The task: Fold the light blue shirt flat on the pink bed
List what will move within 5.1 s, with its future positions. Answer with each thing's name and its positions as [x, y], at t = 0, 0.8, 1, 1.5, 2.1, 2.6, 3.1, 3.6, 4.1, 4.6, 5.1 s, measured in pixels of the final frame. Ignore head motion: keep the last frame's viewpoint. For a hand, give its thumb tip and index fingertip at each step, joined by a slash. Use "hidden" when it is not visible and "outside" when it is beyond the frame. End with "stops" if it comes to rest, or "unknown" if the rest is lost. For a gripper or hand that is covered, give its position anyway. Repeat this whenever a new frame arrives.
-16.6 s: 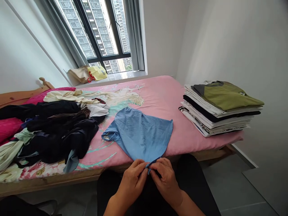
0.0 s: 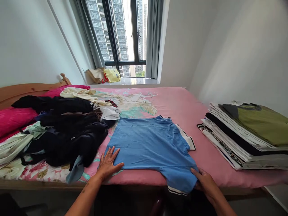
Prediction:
light blue polo shirt: [151, 146] [145, 143] [145, 140] [144, 143] [145, 144] [144, 144] [144, 145] [145, 145] [142, 145] [142, 144] [145, 144]
right hand: [189, 167]/[188, 168] [187, 150]/[188, 154] [189, 145]/[187, 149] [189, 141]/[189, 148] [192, 142]/[197, 139] [184, 128]/[184, 123] [179, 127]/[177, 126] [171, 116]/[173, 120] [165, 109]/[165, 110] [153, 114]/[155, 113] [148, 123]/[148, 118]

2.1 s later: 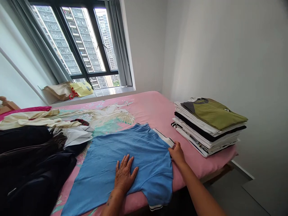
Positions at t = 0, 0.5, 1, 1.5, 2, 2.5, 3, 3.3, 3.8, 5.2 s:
left hand: [135, 167]/[133, 157] [135, 169]/[133, 157] [135, 169]/[133, 158] [134, 170]/[132, 158] [135, 171]/[131, 158] [136, 170]/[132, 158] [133, 170]/[131, 157] [133, 168]/[132, 156] [134, 168]/[132, 157] [104, 150]/[102, 147]
right hand: [169, 146]/[173, 141] [160, 133]/[159, 128] [156, 133]/[155, 132] [148, 124]/[151, 126] [141, 118]/[142, 118] [131, 126]/[133, 123] [125, 138]/[125, 132] [148, 131]/[150, 127] [150, 135]/[149, 133] [148, 142]/[148, 136]

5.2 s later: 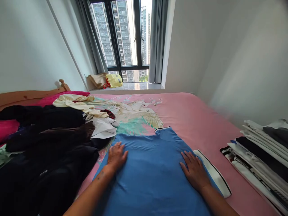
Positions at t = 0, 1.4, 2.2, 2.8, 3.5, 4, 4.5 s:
light blue polo shirt: [151, 174] [151, 174] [151, 174] [151, 174] [158, 161] [158, 161] [156, 162]
left hand: [127, 152]/[125, 146] [100, 200]/[99, 182] [100, 199]/[101, 181] [110, 182]/[110, 173] [216, 157]/[207, 149] [216, 160]/[204, 154] [196, 146]/[195, 149]
right hand: [181, 163]/[181, 153] [182, 164]/[184, 155] [147, 181]/[148, 167] [234, 184]/[228, 174] [231, 191]/[224, 182] [234, 192]/[227, 188] [233, 191]/[231, 190]

